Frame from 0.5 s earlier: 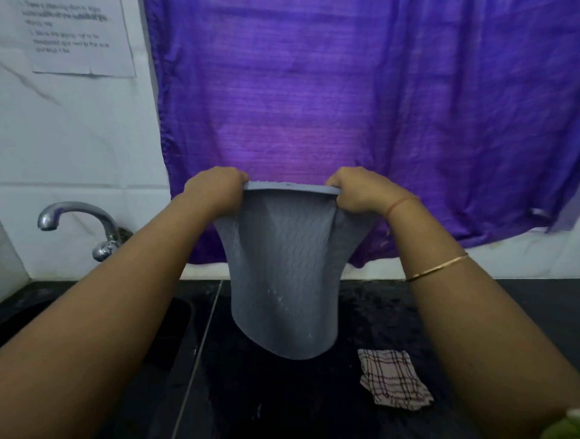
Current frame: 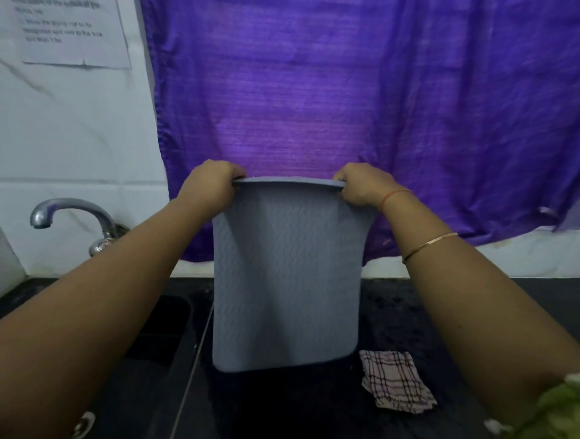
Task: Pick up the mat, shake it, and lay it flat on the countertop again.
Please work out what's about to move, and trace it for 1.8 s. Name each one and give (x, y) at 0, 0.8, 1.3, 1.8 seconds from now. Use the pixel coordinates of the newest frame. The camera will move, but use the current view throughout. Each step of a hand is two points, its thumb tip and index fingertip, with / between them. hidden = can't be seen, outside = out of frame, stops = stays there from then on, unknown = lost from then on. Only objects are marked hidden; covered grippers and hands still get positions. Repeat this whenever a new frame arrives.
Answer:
gray silicone drying mat: (287, 272) (278, 346) (273, 384) (273, 384)
left hand: (225, 180)/(243, 177) (214, 415)/(241, 394) outside/(221, 428) outside
right hand: (345, 192)/(331, 195) (327, 415)/(302, 400) outside/(306, 429) outside

